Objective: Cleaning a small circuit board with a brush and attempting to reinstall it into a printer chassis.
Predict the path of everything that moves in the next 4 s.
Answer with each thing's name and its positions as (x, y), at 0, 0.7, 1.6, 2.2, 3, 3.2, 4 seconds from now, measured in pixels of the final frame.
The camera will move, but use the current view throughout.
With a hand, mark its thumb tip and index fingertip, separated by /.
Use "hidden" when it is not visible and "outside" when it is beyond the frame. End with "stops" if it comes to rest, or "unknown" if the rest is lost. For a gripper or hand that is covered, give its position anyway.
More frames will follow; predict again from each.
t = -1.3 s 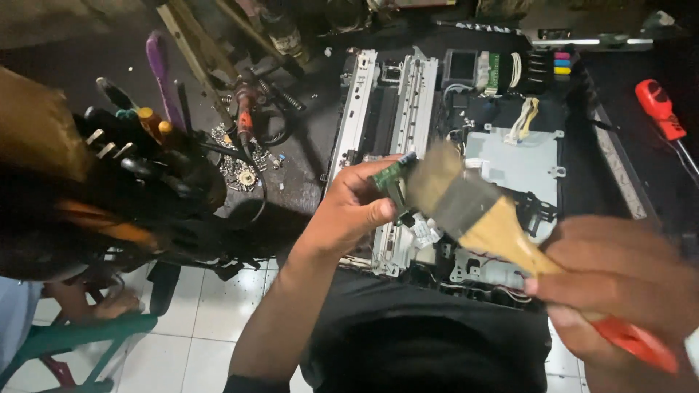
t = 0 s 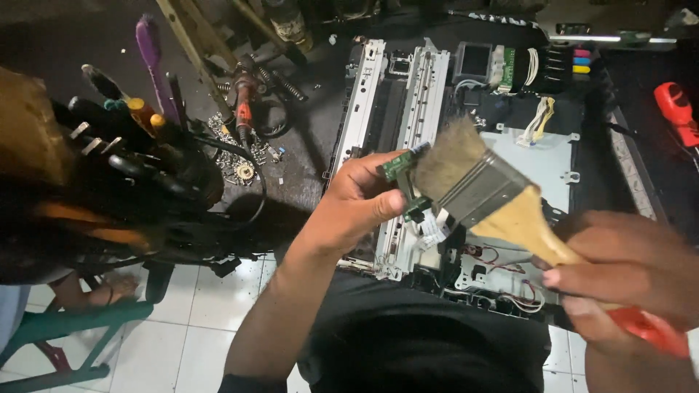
wooden paintbrush with red handle tip: (518, 219) (503, 230) (537, 233) (529, 244) (502, 224) (530, 239) (506, 240)
left hand: (407, 202)/(430, 191) (405, 209)/(433, 182) (395, 201)/(426, 168) (405, 209)/(432, 173) (406, 207)/(437, 183) (405, 205)/(436, 185) (414, 195)/(441, 170)
right hand: (580, 297)/(555, 281) (564, 307)/(545, 293) (590, 315)/(563, 298) (599, 324)/(564, 307) (564, 302)/(541, 289) (589, 316)/(558, 298) (574, 302)/(548, 293)

